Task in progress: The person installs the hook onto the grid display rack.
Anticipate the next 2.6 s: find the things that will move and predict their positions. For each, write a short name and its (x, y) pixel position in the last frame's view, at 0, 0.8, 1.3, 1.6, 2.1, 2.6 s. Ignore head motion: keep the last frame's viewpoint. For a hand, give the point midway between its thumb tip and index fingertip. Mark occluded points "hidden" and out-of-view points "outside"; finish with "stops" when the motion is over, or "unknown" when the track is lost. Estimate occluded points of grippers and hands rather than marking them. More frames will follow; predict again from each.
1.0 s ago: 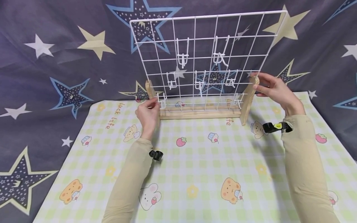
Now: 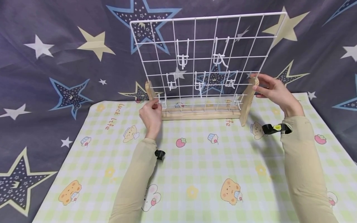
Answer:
left hand: (154, 101) (153, 104) (148, 108) (144, 109) (140, 107) (142, 110)

